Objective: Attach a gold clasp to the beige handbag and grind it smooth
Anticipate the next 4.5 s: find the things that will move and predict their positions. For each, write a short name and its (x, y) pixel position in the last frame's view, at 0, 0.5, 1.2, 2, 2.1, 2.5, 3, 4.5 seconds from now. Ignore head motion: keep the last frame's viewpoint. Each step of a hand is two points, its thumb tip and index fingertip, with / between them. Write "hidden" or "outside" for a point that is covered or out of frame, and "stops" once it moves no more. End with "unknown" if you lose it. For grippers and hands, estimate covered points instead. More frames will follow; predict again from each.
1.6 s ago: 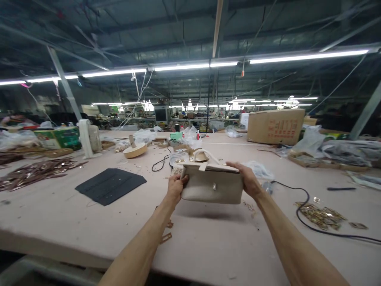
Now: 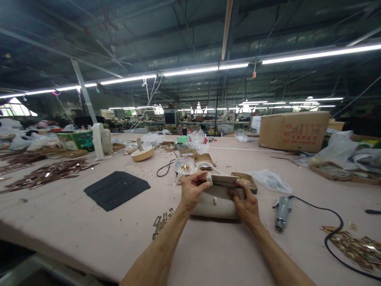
beige handbag: (217, 199) (215, 198) (214, 194) (215, 191) (214, 191) (213, 191) (214, 191) (211, 190)
left hand: (212, 183)/(208, 173) (209, 182)/(206, 179) (209, 172)/(206, 162) (213, 182)/(209, 177) (213, 183)/(209, 178) (213, 183)/(209, 178) (213, 184)/(209, 179) (209, 185)/(205, 185)
right hand: (233, 191)/(236, 183) (233, 191)/(236, 183) (236, 190)/(239, 182) (329, 219)/(352, 223) (318, 219)/(337, 223) (344, 220)/(360, 230) (334, 224)/(332, 228) (357, 217)/(355, 215)

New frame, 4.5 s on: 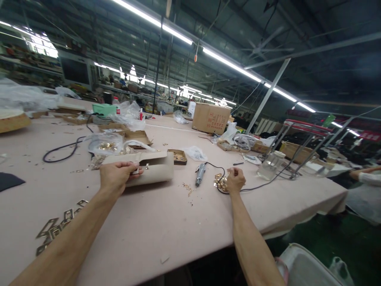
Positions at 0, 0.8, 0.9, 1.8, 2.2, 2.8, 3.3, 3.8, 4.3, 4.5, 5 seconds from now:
gold clasp plate: (233, 171) (204, 168) (189, 165) (140, 169) (140, 170) (142, 169) (141, 171) stops
left hand: (141, 164)/(136, 165) (143, 167)/(136, 166) (143, 166)/(136, 167) (141, 173)/(144, 169) (141, 173)/(145, 169) (146, 163)/(144, 170) (144, 166)/(141, 170) (139, 168)/(138, 169) (142, 166)/(140, 168) stops
right hand: (232, 170)/(231, 169) (202, 169)/(203, 166) (190, 165)/(191, 160) (141, 166)/(142, 164) (141, 167)/(141, 165) (143, 168)/(146, 164) (139, 173)/(143, 177) (138, 174)/(141, 178) stops

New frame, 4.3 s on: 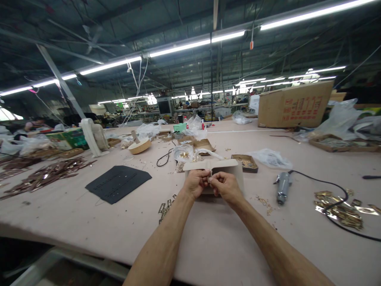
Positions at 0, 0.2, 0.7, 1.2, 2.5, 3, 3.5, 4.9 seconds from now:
beige handbag: (214, 176) (214, 175) (214, 176) (214, 176) (213, 176) (214, 175) (214, 178) (214, 184)
gold clasp plate: (210, 176) (209, 177) (209, 176) (210, 178) (210, 177) (208, 178) (217, 171) (217, 175)
left hand: (210, 171)/(209, 172) (211, 171)/(209, 174) (212, 171)/(208, 175) (212, 172)/(208, 174) (211, 172)/(206, 173) (212, 171)/(207, 176) (213, 173)/(220, 166) (221, 175)/(220, 173)
right hand: (209, 178)/(212, 182) (208, 179)/(210, 184) (209, 180)/(210, 184) (209, 182)/(215, 182) (209, 181)/(213, 177) (207, 181)/(210, 187) (217, 173)/(221, 180) (221, 168)/(220, 175)

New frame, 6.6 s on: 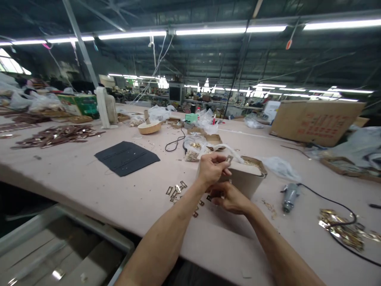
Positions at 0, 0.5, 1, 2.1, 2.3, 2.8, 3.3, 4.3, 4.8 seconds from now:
gold clasp plate: (229, 160) (237, 167) hidden hidden hidden hidden hidden hidden hidden
gold clasp backing plate: (210, 198) (242, 167) (238, 165) (238, 165) (238, 165) (239, 165) (239, 166) (243, 168) (244, 169)
left hand: (233, 163)/(230, 161) (239, 167)/(238, 164) (239, 168)/(240, 166) (239, 169)/(240, 166) (239, 168)/(241, 166) (239, 168)/(241, 167) (239, 170)/(244, 168) (244, 173)/(245, 165) (244, 175)/(246, 166)
right hand: (215, 201)/(207, 198) (246, 163)/(245, 161) (244, 165)/(242, 164) (244, 166)/(242, 163) (244, 167)/(241, 164) (243, 167)/(239, 165) (244, 166)/(241, 164) (248, 169)/(243, 162) (250, 171)/(246, 165)

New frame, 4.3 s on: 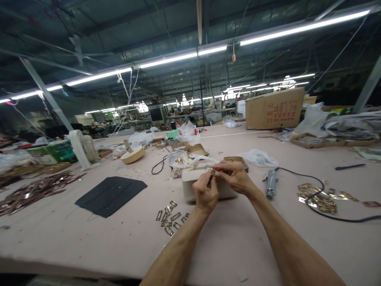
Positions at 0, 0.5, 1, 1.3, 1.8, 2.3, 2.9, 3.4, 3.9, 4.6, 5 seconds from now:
beige handbag: (207, 185) (208, 186) (210, 186) (211, 184) (212, 186) (211, 185) (212, 185) (211, 182) (215, 183) stops
gray corded rotary tool: (271, 184) (271, 184) (271, 184) (271, 184) (271, 184) (271, 184) (271, 184) (271, 184) (269, 178) (283, 180) (282, 181)
right hand: (216, 174)/(211, 168) (217, 175)/(214, 170) (219, 172)/(216, 168) (217, 173)/(214, 170) (216, 174)/(213, 171) (216, 174)/(212, 172) (215, 175)/(212, 172) (266, 158)/(276, 157) (262, 174)/(269, 174) (289, 166)/(285, 173) (287, 167)/(285, 173)

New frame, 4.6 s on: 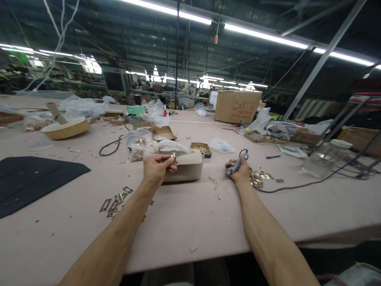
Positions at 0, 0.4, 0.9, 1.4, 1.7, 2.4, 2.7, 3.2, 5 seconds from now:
right hand: (242, 154)/(238, 160) (240, 155)/(238, 160) (236, 153)/(235, 159) (237, 154)/(237, 159) (236, 154)/(238, 158) (238, 155)/(241, 160) (237, 156)/(240, 160) (233, 156)/(237, 160) unknown

